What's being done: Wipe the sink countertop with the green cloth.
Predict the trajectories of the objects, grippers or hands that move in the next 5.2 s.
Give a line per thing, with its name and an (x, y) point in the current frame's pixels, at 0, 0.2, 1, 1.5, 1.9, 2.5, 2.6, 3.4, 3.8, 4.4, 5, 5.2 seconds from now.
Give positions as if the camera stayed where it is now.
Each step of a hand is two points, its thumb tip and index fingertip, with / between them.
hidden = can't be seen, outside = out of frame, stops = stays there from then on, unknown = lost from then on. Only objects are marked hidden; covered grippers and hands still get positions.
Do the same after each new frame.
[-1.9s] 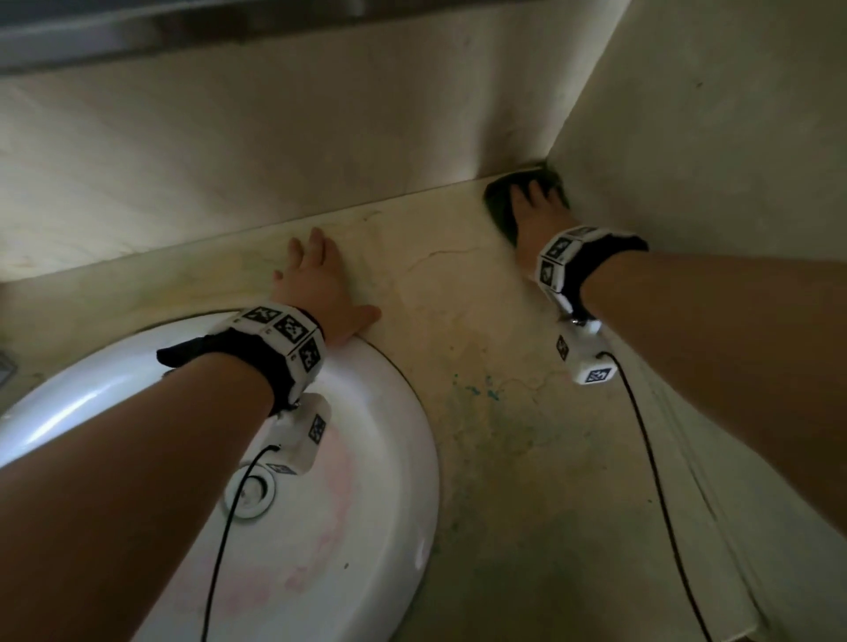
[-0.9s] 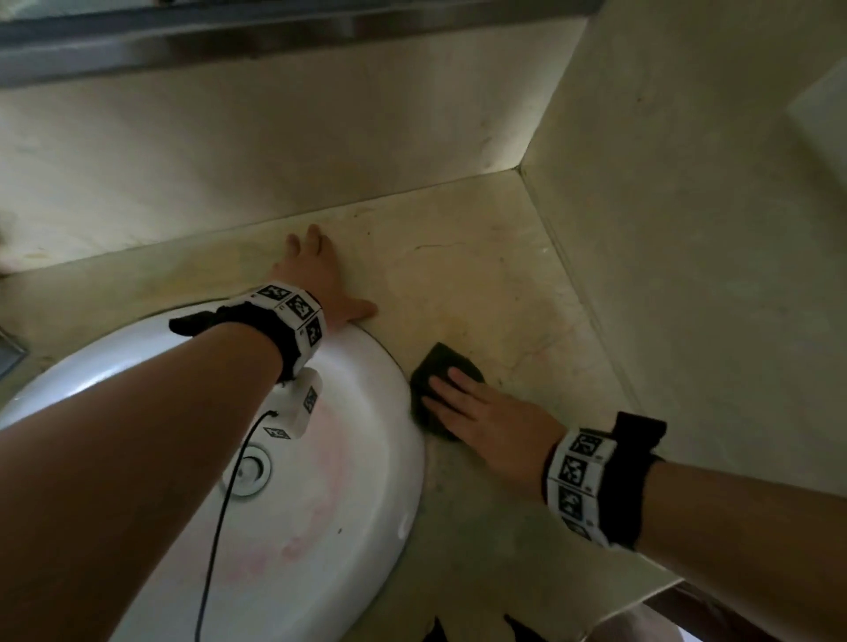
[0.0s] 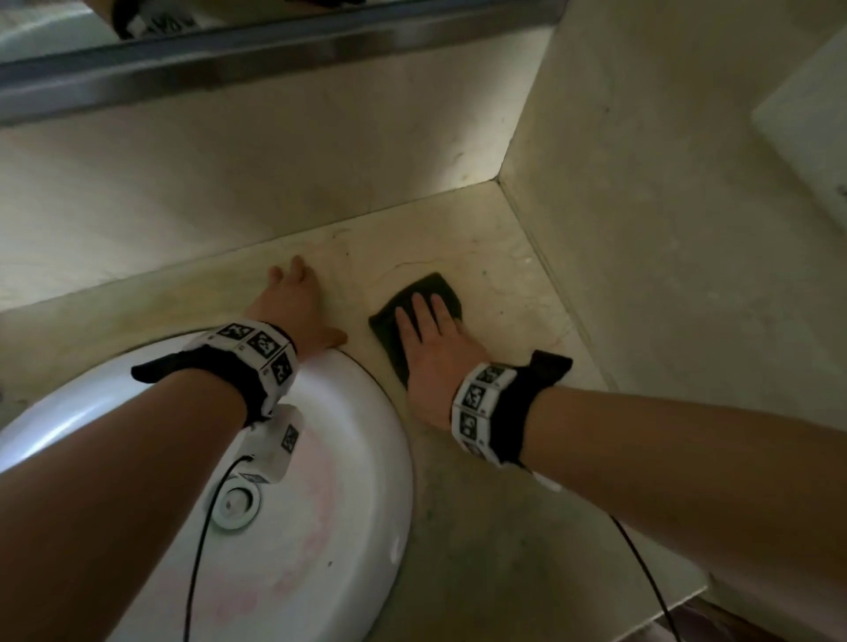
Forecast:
dark green cloth: (413, 318) (409, 269) (429, 305) (433, 431) (397, 290) (303, 296) (310, 306) (329, 272) (356, 332) (383, 324) (276, 288) (206, 287)
left hand: (342, 334)/(306, 262) (342, 332)/(305, 260) (343, 333)/(307, 264) (348, 336)/(307, 266) (305, 274)/(292, 280) (292, 274)/(289, 267) (299, 294)/(291, 267) (278, 312)/(285, 258) (333, 329)/(341, 292) (311, 329)/(317, 279) (248, 284)/(258, 251) (184, 295)/(185, 269)
right hand: (407, 364)/(403, 307) (398, 305)/(400, 253) (448, 338)/(416, 284) (460, 449)/(409, 433) (415, 332)/(383, 277) (304, 333)/(262, 306) (322, 341)/(274, 314) (352, 310)/(312, 260) (373, 371)/(335, 328) (398, 353)/(372, 297) (332, 331)/(322, 272) (324, 412)/(296, 349)

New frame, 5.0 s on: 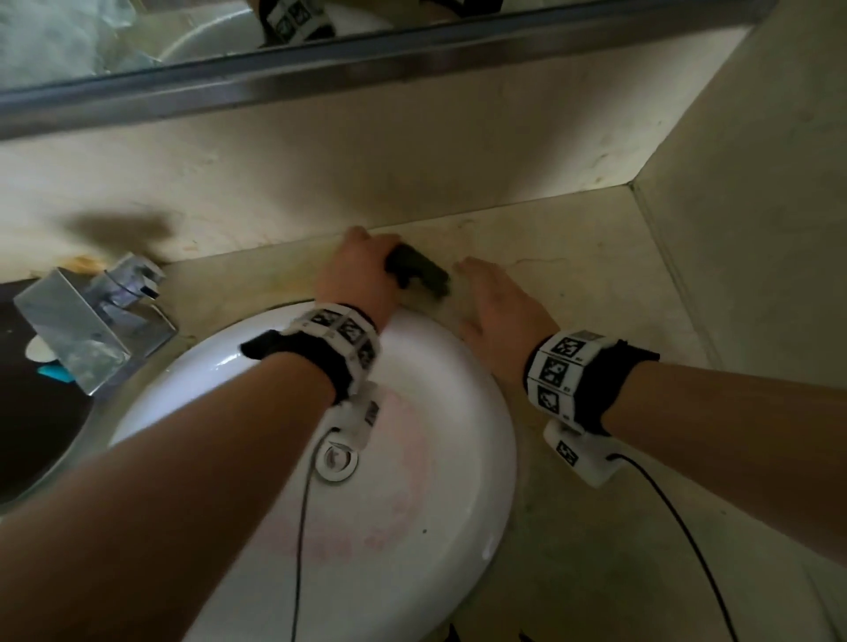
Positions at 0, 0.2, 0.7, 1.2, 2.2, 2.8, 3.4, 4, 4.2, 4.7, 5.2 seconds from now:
dark green cloth: (412, 269) (346, 260) (418, 253) (397, 254) (468, 262) (386, 244) (485, 268) (523, 351) (547, 303) (524, 386) (518, 273)
left hand: (390, 261)/(400, 232) (329, 265)/(330, 242) (400, 265)/(404, 249) (366, 263)/(377, 225) (464, 291)/(494, 278) (362, 233)/(372, 213) (437, 298)/(477, 260) (422, 300)/(430, 260) (427, 303)/(425, 273) (414, 309)/(429, 262) (435, 268)/(442, 252)
right hand: (461, 315)/(458, 259) (441, 390)/(423, 327) (443, 413)/(437, 341) (449, 417)/(436, 353) (448, 426)/(434, 369) (449, 429)/(432, 375) (444, 433)/(436, 371) (529, 358)/(509, 320) (563, 301)/(542, 280) (554, 417)/(523, 389) (528, 269)/(526, 256)

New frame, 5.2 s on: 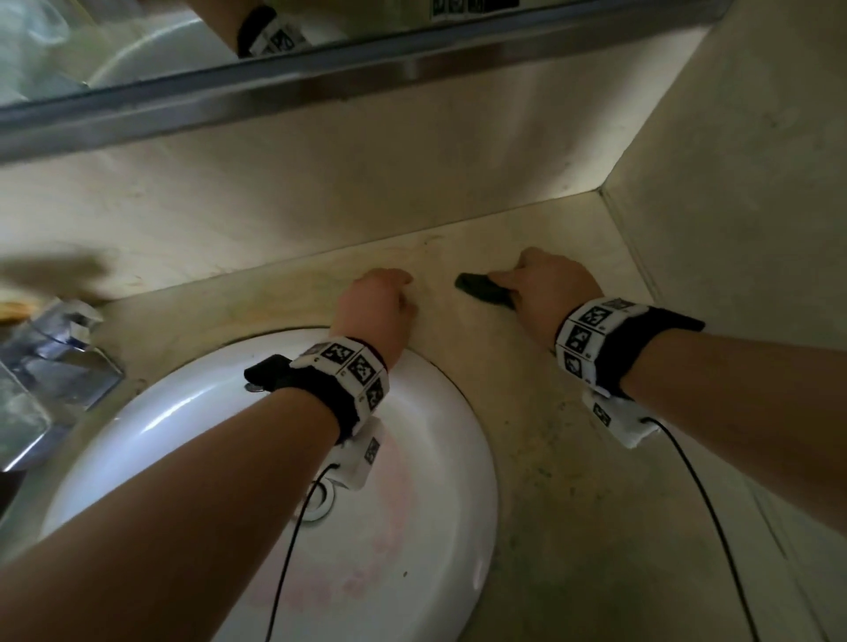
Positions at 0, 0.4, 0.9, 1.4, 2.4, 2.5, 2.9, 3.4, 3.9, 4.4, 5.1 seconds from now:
dark green cloth: (488, 290) (369, 286) (496, 420) (607, 292) (516, 458) (518, 480) (579, 501) (626, 526) (680, 440) (595, 611) (543, 576)
left hand: (400, 291)/(407, 272) (326, 318)/(342, 280) (450, 375)/(459, 341) (456, 373)/(469, 330) (469, 501)/(497, 435) (474, 520)/(507, 450) (491, 557)/(525, 491) (497, 515)/(527, 454) (509, 508)/(531, 452) (516, 513)/(529, 459) (490, 559)/(512, 500)
right hand: (498, 287)/(496, 271) (359, 274)/(390, 275) (488, 429)/(511, 417) (598, 273)/(633, 295) (517, 457)/(524, 437) (517, 480)/(517, 463) (590, 507)/(574, 471) (620, 527)/(658, 531) (680, 445)/(690, 430) (604, 637)/(602, 592) (559, 604)/(545, 543)

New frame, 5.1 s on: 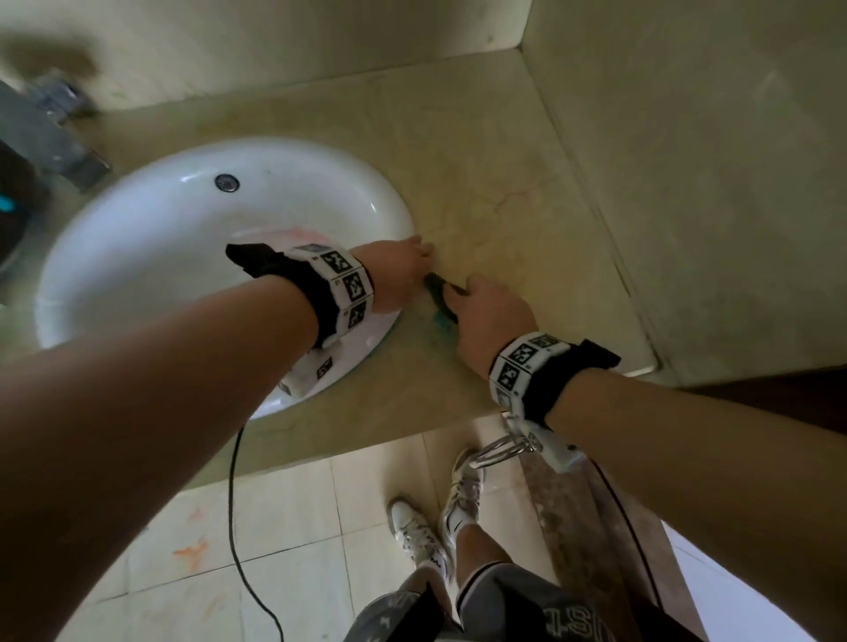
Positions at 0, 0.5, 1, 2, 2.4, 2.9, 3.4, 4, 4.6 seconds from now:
dark green cloth: (445, 297) (428, 330) (548, 323) (438, 380) (428, 353) (421, 345) (420, 365) (403, 383) (428, 361)
left hand: (403, 276)/(426, 250) (406, 289)/(426, 264) (430, 315)/(447, 284) (441, 319)/(445, 276) (479, 398)/(470, 364) (453, 372)/(454, 330) (434, 361)/(423, 338) (418, 382)/(409, 370) (455, 376)/(443, 347)
right hand: (454, 308)/(449, 279) (435, 324)/(409, 309) (556, 320)/(561, 316) (448, 353)/(452, 318) (536, 362)/(565, 304) (536, 361)/(563, 305) (535, 361)/(558, 303) (521, 359)/(532, 297) (478, 372)/(480, 306)

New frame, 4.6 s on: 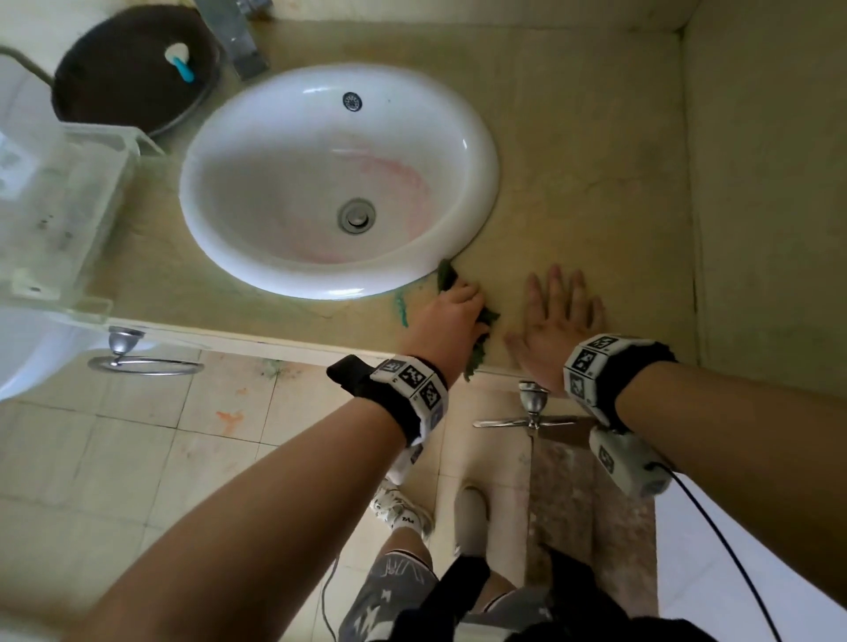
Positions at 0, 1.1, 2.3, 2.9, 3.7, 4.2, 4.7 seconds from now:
dark green cloth: (464, 304) (371, 337) (437, 304) (368, 305) (472, 253) (416, 287) (445, 303)
left hand: (484, 325)/(483, 298) (372, 328)/(378, 301) (451, 321)/(461, 302) (376, 316)/(388, 299) (484, 272)/(494, 266) (415, 303)/(427, 296) (448, 323)/(461, 315)

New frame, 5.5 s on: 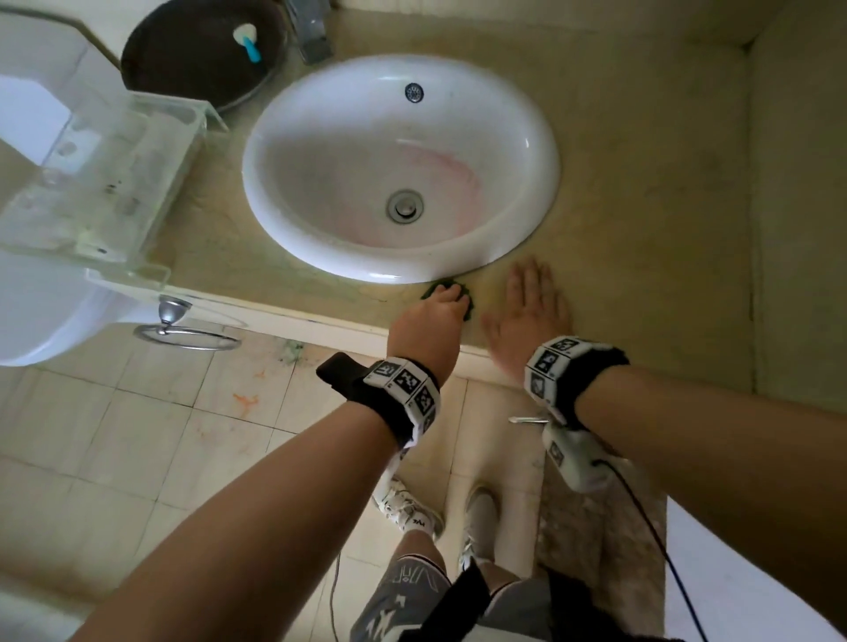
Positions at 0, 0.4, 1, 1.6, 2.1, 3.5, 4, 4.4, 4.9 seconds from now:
dark green cloth: (450, 295) (456, 294) (457, 292) (404, 293) (368, 293) (263, 252) (222, 243) (299, 272) (179, 256)
left hand: (451, 314)/(467, 298) (464, 308)/(477, 290) (463, 311)/(477, 294) (410, 307)/(423, 288) (366, 311)/(386, 289) (261, 273)/(273, 245) (230, 258)/(236, 239) (296, 298)/(309, 272) (177, 280)/(185, 250)
right hand: (488, 312)/(517, 263) (471, 312)/(507, 262) (474, 311)/(505, 261) (477, 314)/(506, 261) (411, 321)/(466, 273) (402, 325)/(470, 275) stops

